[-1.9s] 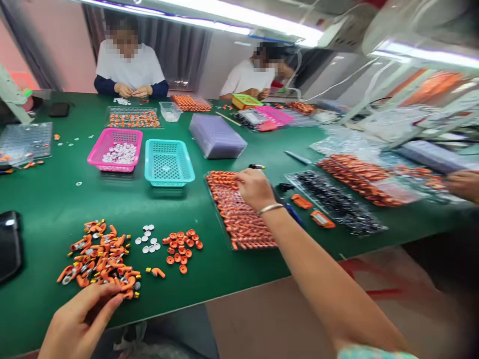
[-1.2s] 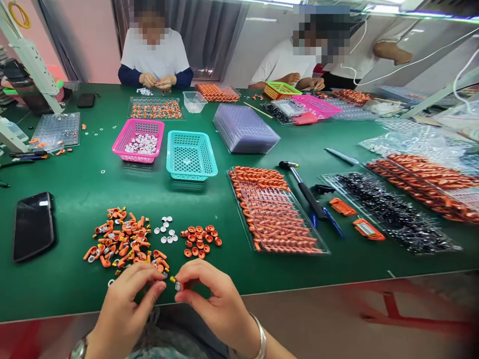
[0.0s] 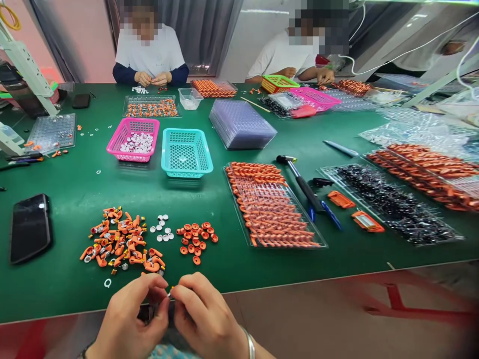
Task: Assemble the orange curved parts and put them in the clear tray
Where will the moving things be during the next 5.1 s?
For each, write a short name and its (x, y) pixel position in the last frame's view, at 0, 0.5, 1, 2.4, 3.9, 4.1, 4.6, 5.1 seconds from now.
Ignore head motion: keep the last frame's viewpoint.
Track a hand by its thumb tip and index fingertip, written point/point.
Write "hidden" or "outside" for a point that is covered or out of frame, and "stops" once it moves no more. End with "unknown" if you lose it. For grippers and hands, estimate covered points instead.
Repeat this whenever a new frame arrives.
orange curved part with yellow tip: (171, 292) (188, 316) (191, 325) (207, 284) (188, 301) (188, 300) (184, 299) (177, 297)
small white disc: (159, 237) (159, 237) (159, 237) hidden (173, 298) (173, 298) (173, 303) (174, 295)
left hand: (163, 297)/(168, 288) (180, 318)/(174, 322) (179, 321)/(179, 344) (160, 234)/(161, 240) (169, 296)/(180, 296) (170, 300)/(176, 288) (170, 305)/(169, 288) (169, 297)/(175, 280)
right hand: (182, 299)/(168, 301) (184, 318)/(180, 327) (182, 332)/(185, 342) (200, 278)/(201, 288) (178, 298)/(184, 306) (177, 297)/(180, 303) (176, 301)/(176, 309) (178, 301)/(178, 302)

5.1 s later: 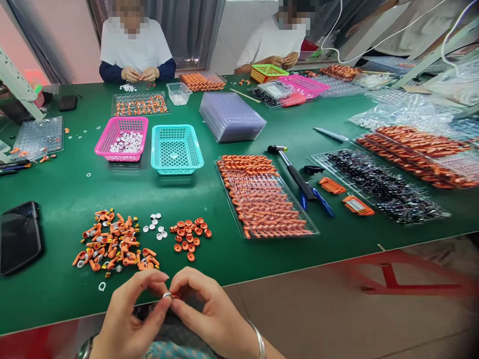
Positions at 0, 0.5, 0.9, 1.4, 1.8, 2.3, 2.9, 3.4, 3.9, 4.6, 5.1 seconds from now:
orange curved part with yellow tip: (172, 296) (175, 292) (182, 289) (196, 277) (204, 269) (190, 294) (194, 290) (190, 291) (191, 297) (199, 309) (178, 300)
small white disc: (167, 295) (175, 288) (182, 285) (193, 274) (200, 268) (179, 291) (178, 290) (175, 289) hidden hidden hidden
round orange cap: (177, 247) (177, 247) (177, 247) (177, 247) (176, 259) (173, 278) (172, 289) (172, 291) (174, 296) (192, 311) (175, 298)
left hand: (161, 298)/(166, 281) (170, 297)/(171, 305) (174, 290)/(175, 287) (184, 268)/(184, 269) (177, 246)/(175, 252) (167, 280)/(176, 277) (172, 293)/(177, 287) (172, 294)/(179, 289) (172, 296)/(181, 293) (177, 316)/(191, 319) (174, 306)/(175, 292)
right hand: (170, 302)/(171, 302) (176, 298)/(176, 295) (179, 292)/(181, 296) (198, 276)/(198, 285) (206, 267)/(203, 274) (188, 297)/(182, 303) (184, 287)/(186, 297) (181, 290)/(182, 302) (179, 295)/(183, 305) (180, 316)/(183, 313) (183, 302)/(178, 297)

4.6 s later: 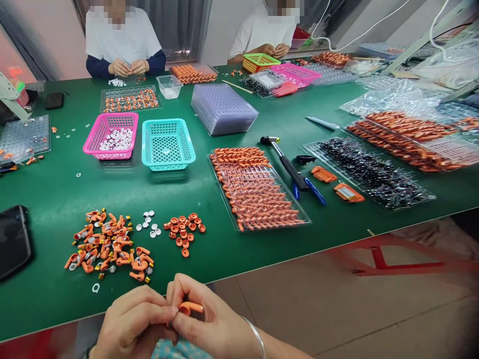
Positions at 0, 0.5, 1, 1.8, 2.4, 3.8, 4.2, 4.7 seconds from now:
orange curved part with yellow tip: (190, 307) (169, 299) (172, 300) (172, 309) stops
round orange cap: (182, 311) (165, 299) (167, 300) (171, 309) stops
left hand: (169, 316)/(183, 319) (166, 306)/(167, 291) (167, 309)/(167, 295) (170, 315)/(177, 295) (158, 310)/(172, 308) (156, 316)/(171, 313) (158, 314)/(167, 313) (169, 313)/(167, 302)
right hand: (170, 317)/(176, 312) (172, 302)/(170, 297) (176, 305)/(176, 303) (176, 316)/(177, 308) (176, 309)/(167, 294) (173, 315)/(172, 306) (173, 314)/(170, 304) (178, 313)/(176, 300)

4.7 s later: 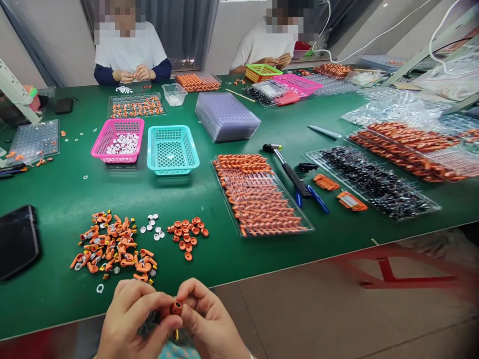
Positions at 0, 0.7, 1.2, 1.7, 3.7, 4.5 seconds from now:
orange curved part with yellow tip: (177, 313) (184, 299) (180, 303) (178, 297) (176, 320) (175, 312)
round orange cap: (177, 307) (186, 297) (182, 296) (172, 302) (176, 326) (175, 315)
left hand: (174, 314)/(172, 303) (183, 317)/(171, 312) (173, 300)/(177, 304) (165, 303)/(177, 302) (176, 307)/(172, 311) (167, 305)/(175, 301)
right hand: (184, 313)/(181, 301) (186, 304)/(185, 297) (185, 300)/(185, 291) (175, 315)/(169, 284) (170, 314)/(176, 303) (177, 317)/(178, 312)

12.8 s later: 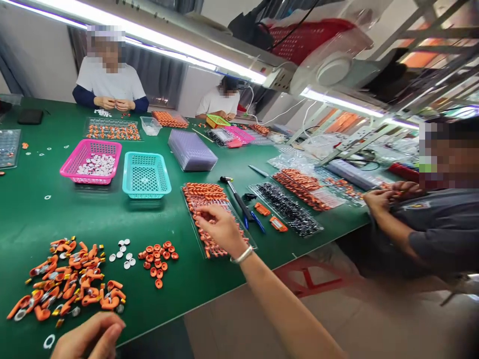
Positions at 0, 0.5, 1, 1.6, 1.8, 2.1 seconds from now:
orange curved part with yellow tip: hidden hidden (115, 288) (113, 305) (119, 305) (126, 303)
right hand: (196, 216)/(195, 213) (200, 193)/(200, 187) (203, 193)/(200, 190) (124, 303)/(115, 309) (131, 305)/(120, 305) (138, 299)/(124, 300)

